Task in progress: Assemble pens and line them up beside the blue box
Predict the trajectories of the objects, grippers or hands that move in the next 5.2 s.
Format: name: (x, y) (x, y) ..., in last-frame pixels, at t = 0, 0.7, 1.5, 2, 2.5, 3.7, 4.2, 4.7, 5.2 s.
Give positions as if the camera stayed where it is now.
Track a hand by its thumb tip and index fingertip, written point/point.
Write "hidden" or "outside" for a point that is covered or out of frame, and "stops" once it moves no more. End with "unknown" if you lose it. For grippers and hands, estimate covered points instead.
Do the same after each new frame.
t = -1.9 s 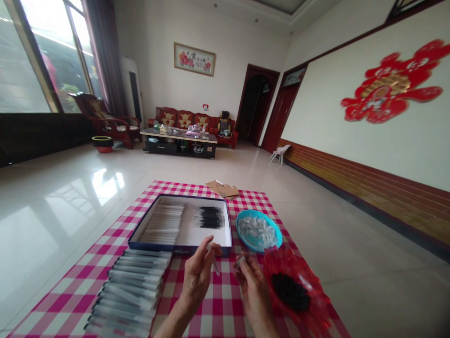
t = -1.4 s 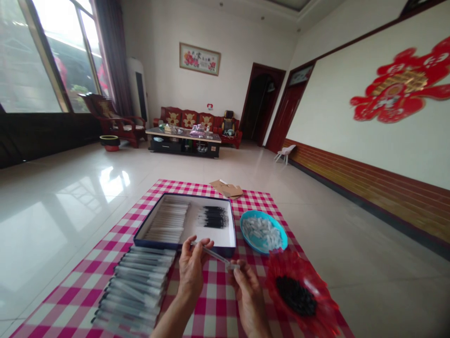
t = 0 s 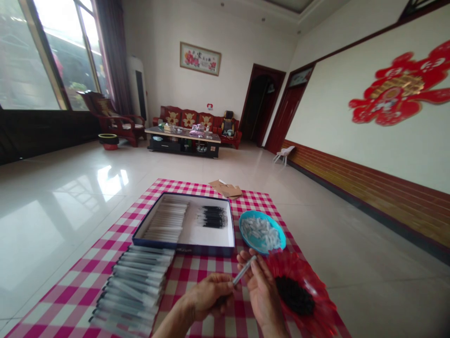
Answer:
translucent pen: (238, 277) (235, 270) (233, 269) (230, 264) (215, 269) (223, 272) (229, 272) (236, 273) (227, 277)
small black pen plug: hidden hidden hidden hidden hidden hidden hidden (251, 268) (240, 271)
left hand: (235, 284)/(232, 292) (233, 274)/(239, 279) (221, 280)/(234, 271) (219, 257)/(217, 254) (202, 242)/(204, 238) (234, 269)/(238, 265) (235, 284)/(243, 272) (232, 283)/(240, 269) (233, 281)/(240, 269)
right hand: (255, 261)/(251, 251) (252, 259)/(249, 252) (250, 260)/(247, 253) (248, 263)/(249, 258) (227, 276)/(226, 274) (299, 299)/(294, 304) (293, 290)/(292, 297) (251, 269)/(246, 268) (242, 274)/(237, 269)

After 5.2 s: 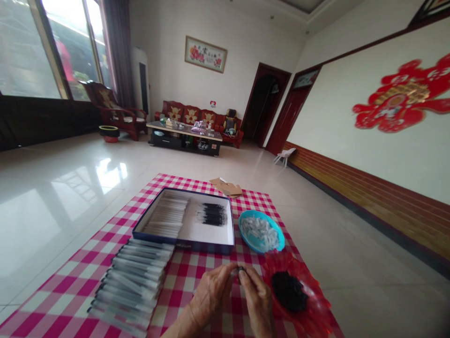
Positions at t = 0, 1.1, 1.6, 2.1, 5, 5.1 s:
translucent pen: (226, 274) (212, 275) (211, 272) (210, 270) hidden hidden
left hand: (232, 278)/(240, 267) (231, 277)/(233, 280) (227, 273)/(230, 278) (227, 272)/(229, 276) (109, 261)/(107, 256) (110, 262)/(109, 258)
right hand: (242, 272)/(237, 267) (241, 272)/(235, 277) (241, 273)/(235, 271) (240, 274)/(235, 272) unknown

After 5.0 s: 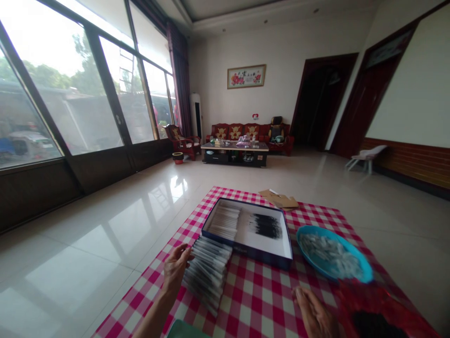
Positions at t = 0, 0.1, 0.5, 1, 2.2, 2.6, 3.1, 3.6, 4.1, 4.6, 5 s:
translucent pen: hidden hidden hidden hidden (238, 216) (259, 243) (247, 237) (248, 238) (248, 237) (255, 243) (287, 271)
black ink refill: hidden hidden hidden hidden hidden hidden hidden hidden hidden (262, 220) (303, 263)

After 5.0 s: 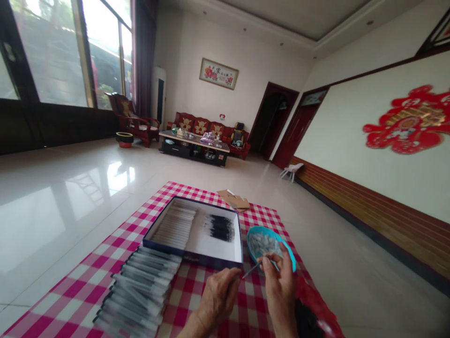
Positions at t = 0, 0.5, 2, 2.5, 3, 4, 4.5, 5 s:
black ink refill: (253, 269) (243, 269) hidden hidden hidden hidden hidden hidden
small black pen plug: hidden hidden (273, 282) (244, 280) (246, 284) (242, 285) hidden hidden
left hand: (235, 281)/(241, 274) (235, 282)/(241, 272) (238, 285)/(242, 280) (238, 286)/(243, 283) (238, 289)/(245, 286) (235, 288)/(240, 294) (236, 287)/(240, 290) (232, 289)/(235, 291)
right hand: (266, 257)/(280, 242) (250, 269)/(249, 262) (272, 284)/(269, 276) (247, 284)/(245, 275) (246, 286)/(243, 280) (244, 288)/(240, 281) (245, 284)/(240, 288) (244, 285)/(239, 287)

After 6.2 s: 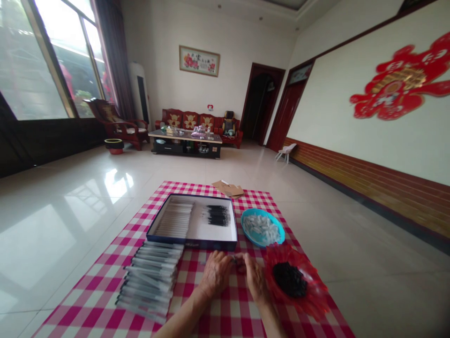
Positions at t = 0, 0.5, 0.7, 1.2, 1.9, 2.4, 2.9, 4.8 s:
translucent pen: (229, 257) (230, 258) (229, 259) (229, 259) (221, 256) (217, 250) (230, 260) (231, 265)
left hand: (229, 262)/(232, 267) (230, 262)/(232, 266) (229, 263)/(232, 266) (229, 264)/(231, 267) (226, 256)/(227, 250) (221, 256)/(221, 245) (228, 267)/(232, 256) (230, 270)/(237, 264)
right hand: (245, 258)/(240, 257) (240, 257)/(236, 264) (238, 261)/(236, 260) (237, 260)/(234, 261) (243, 260)/(236, 262) (239, 266)/(238, 282) (273, 223)/(276, 220) (246, 256)/(243, 250)

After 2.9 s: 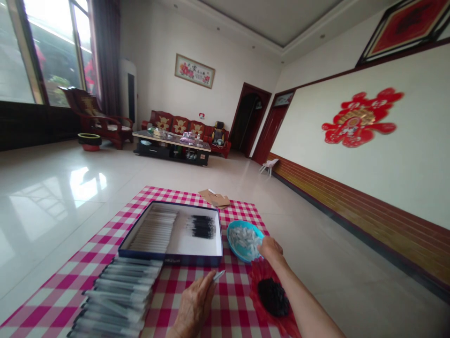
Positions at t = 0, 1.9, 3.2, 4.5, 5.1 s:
translucent pen: (214, 278) (215, 284) (211, 286) (151, 265) (138, 261)
clear pen cap: hidden (225, 278) (220, 283) (169, 267) (157, 262)
left hand: (212, 286)/(217, 273) (214, 290)/(221, 282) (209, 294)/(213, 294) (152, 267)/(155, 269) (126, 272)/(133, 269)
right hand: (258, 236)/(261, 232) (232, 273)/(228, 266) (227, 278)/(226, 276) (230, 274)/(225, 277) (229, 277)/(221, 280)

